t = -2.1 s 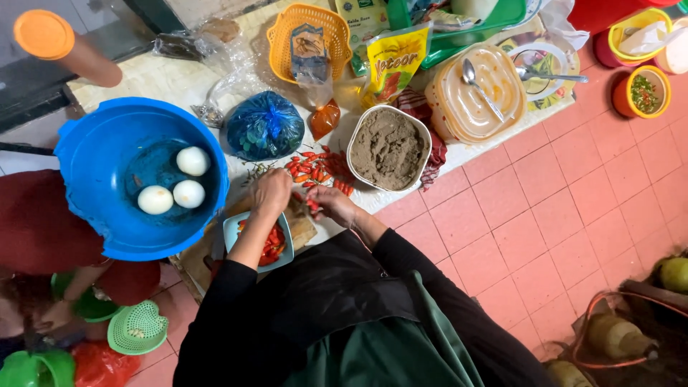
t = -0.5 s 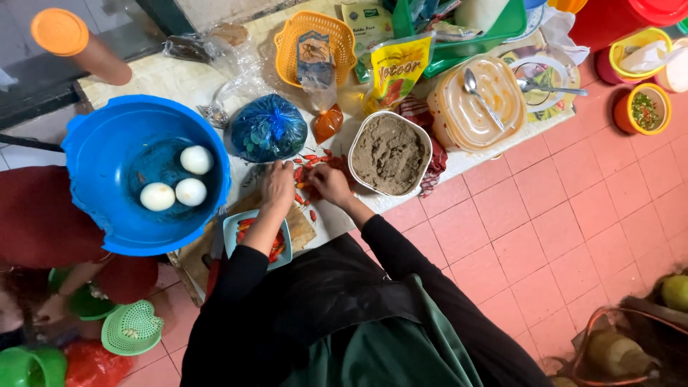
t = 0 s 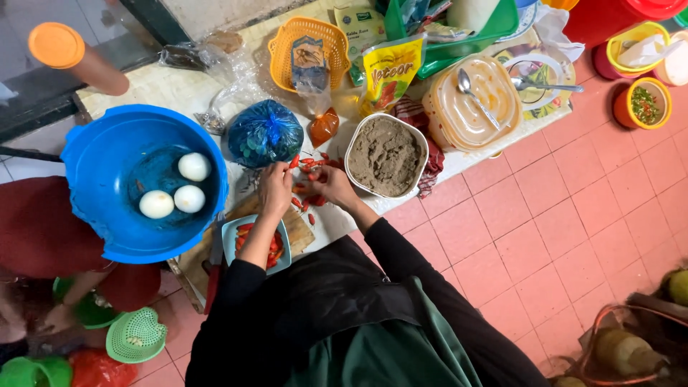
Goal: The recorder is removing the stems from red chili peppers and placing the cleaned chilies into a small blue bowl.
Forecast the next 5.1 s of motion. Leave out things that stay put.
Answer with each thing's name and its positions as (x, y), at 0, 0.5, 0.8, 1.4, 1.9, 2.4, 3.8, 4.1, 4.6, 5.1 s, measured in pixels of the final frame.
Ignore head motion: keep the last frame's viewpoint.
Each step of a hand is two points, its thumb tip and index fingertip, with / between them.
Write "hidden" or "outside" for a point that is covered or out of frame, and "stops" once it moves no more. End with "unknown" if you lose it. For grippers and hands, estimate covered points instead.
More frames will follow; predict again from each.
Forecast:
handful of red chili peppers: (315, 176) (311, 180) (306, 182) (318, 181) (302, 186) (309, 180) hidden (323, 183) (311, 183) (313, 188)
left hand: (291, 176)/(290, 171) (300, 181)/(301, 179) (295, 181)/(300, 181) (281, 190)/(274, 167) (296, 188)/(300, 185) (297, 184)/(297, 183) (292, 173)/(293, 173) (295, 172)/(297, 169) (303, 187)/(302, 180) (300, 191)/(302, 188)
right hand: (310, 188)/(312, 181) (306, 189)/(307, 176) (312, 175)/(308, 170) (315, 168)/(315, 179) (306, 194)/(311, 187) (298, 185)/(302, 177) (305, 190)/(303, 186) stops

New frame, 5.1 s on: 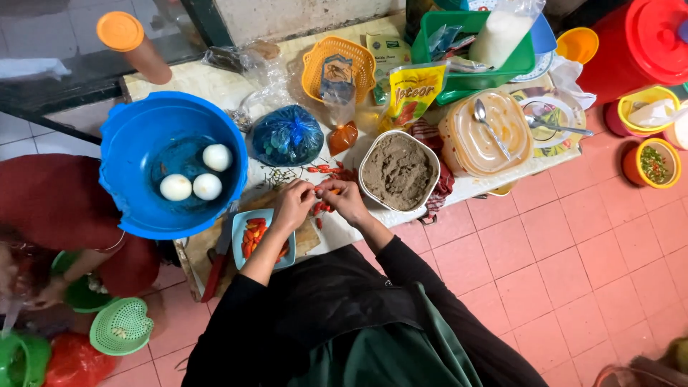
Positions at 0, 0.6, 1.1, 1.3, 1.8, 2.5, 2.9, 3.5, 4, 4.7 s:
handful of red chili peppers: (327, 191) (327, 188) (314, 191) (305, 198) hidden hidden hidden hidden hidden hidden
handful of red chili peppers: hidden hidden hidden hidden hidden hidden (329, 182) (327, 188) (319, 173) (318, 183)
left hand: (314, 192)/(316, 189) (314, 193)/(316, 189) (304, 190)/(305, 189) (276, 171)/(277, 174) (308, 195)/(308, 189) (313, 203)/(314, 205) (319, 191)/(319, 185) (298, 181)/(299, 179) (309, 176)/(307, 174) (308, 188)/(307, 181)
right hand: (320, 190)/(318, 188) (318, 190)/(317, 182) (312, 189)/(310, 184) (300, 197)/(299, 194) (333, 209)/(330, 204) (346, 199)/(344, 188) (335, 188)/(331, 178) (331, 182)/(327, 184) (316, 188)/(316, 182) (313, 181)/(312, 180)

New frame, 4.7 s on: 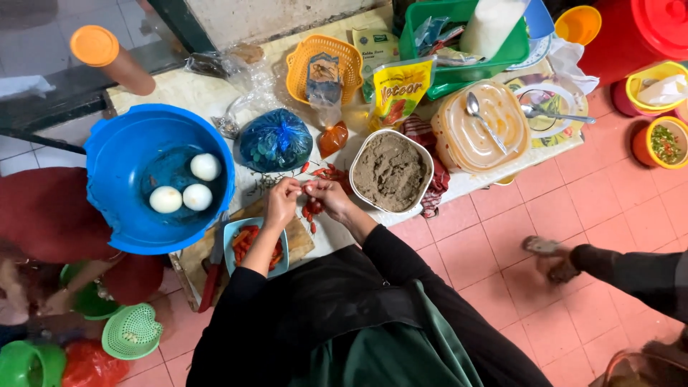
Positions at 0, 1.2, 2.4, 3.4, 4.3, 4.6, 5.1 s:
left hand: (301, 194)/(299, 187) (301, 189)/(300, 183) (308, 202)/(309, 186) (308, 198)/(308, 196) (311, 187)/(309, 181) (312, 195)/(313, 192) (307, 195)/(308, 194)
right hand: (305, 187)/(304, 186) (301, 186)/(303, 182) (318, 206)/(319, 201) (310, 204)/(313, 197) (318, 196)/(321, 190) (313, 195)/(314, 186) (320, 194)/(319, 194)

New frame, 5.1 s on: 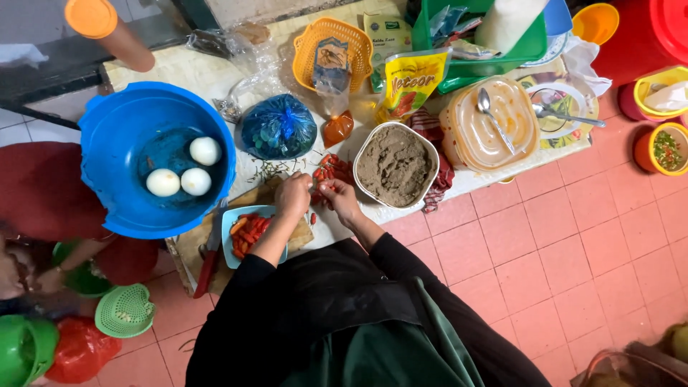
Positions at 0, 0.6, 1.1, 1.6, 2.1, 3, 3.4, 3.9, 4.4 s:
handful of red chili peppers: (326, 187) (334, 200) (325, 189) (340, 205) (336, 190) (350, 215) (340, 193) (349, 196) (350, 221)
left hand: (308, 186)/(309, 185) (314, 177)/(312, 172) (319, 199)/(315, 191) (321, 178)/(319, 169) (324, 190)/(326, 186) (318, 165)/(313, 160) (320, 182)/(321, 180) (318, 181)/(314, 185) (327, 166)/(330, 164)
right hand: (322, 186)/(321, 185) (327, 201)/(327, 201) (323, 188)/(322, 191) (336, 187)/(338, 198) (325, 192)/(328, 184) (342, 202)/(339, 202) (336, 192)/(336, 189) (337, 194)/(338, 191) (344, 214)/(345, 211)

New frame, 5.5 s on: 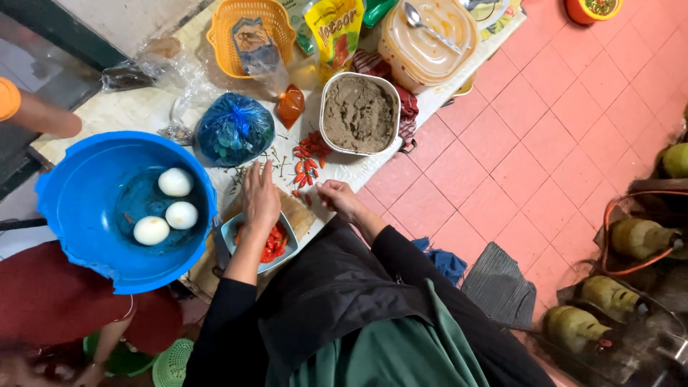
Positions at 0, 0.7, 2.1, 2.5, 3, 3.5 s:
small light blue bowl: (259, 240) (261, 221) stops
left hand: (272, 186)/(273, 164) (285, 190)/(289, 178) (297, 164)/(298, 158) (297, 162)/(296, 157) (287, 172)/(287, 165) (305, 183)/(304, 181)
right hand: (319, 186)/(321, 192) (311, 191)/(313, 188) (314, 182)/(314, 177) (304, 188)/(309, 183) (302, 198)/(301, 192) (305, 185)/(308, 178)

